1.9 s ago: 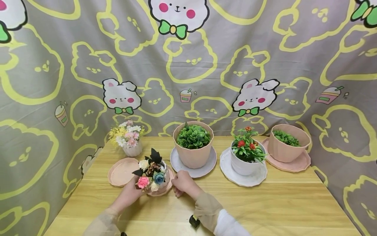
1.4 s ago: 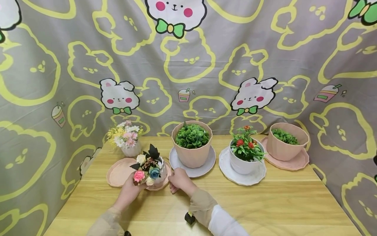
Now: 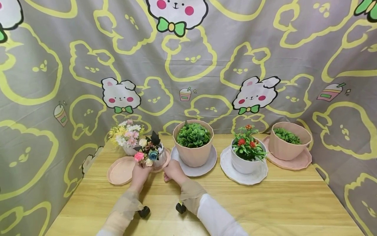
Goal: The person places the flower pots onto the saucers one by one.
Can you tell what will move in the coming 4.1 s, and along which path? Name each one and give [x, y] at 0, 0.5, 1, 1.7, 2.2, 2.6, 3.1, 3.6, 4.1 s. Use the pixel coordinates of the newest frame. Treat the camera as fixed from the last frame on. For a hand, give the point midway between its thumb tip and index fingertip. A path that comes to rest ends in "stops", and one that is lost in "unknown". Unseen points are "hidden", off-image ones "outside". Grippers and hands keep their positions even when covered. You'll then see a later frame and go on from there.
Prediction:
left hand: [149, 163] [149, 159] [147, 161] [136, 164] [124, 163] [116, 163] [109, 165] [104, 168] [106, 173]
right hand: [163, 171] [160, 167] [162, 170] [161, 173] [159, 176] [159, 176] [159, 177] stops

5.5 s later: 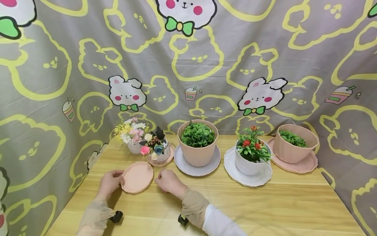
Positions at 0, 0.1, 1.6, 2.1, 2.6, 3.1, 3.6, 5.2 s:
left hand: [121, 178] [122, 178] [123, 169] [121, 161] [121, 152] [125, 148] [131, 143] [135, 142]

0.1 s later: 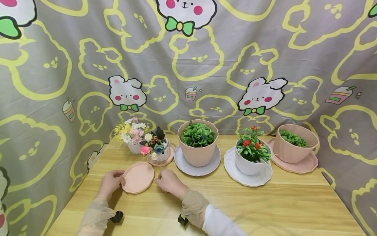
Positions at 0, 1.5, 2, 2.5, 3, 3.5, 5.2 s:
left hand: [122, 178] [123, 169] [121, 161] [121, 152] [125, 148] [131, 143] [135, 142]

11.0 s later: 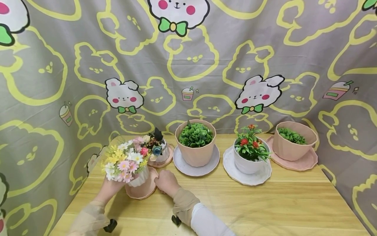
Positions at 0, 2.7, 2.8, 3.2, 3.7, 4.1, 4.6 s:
right hand: [158, 184] [157, 183] [157, 184] [159, 181] [163, 177] [175, 170] [190, 161]

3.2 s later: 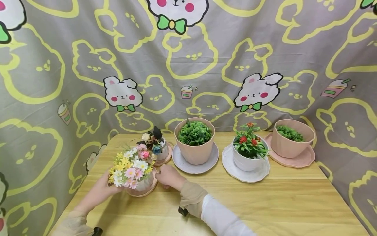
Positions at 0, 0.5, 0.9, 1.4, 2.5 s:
left hand: [120, 176] [113, 172] [115, 164] [127, 154] unknown
right hand: [158, 179] [163, 175] [175, 168] [190, 159] unknown

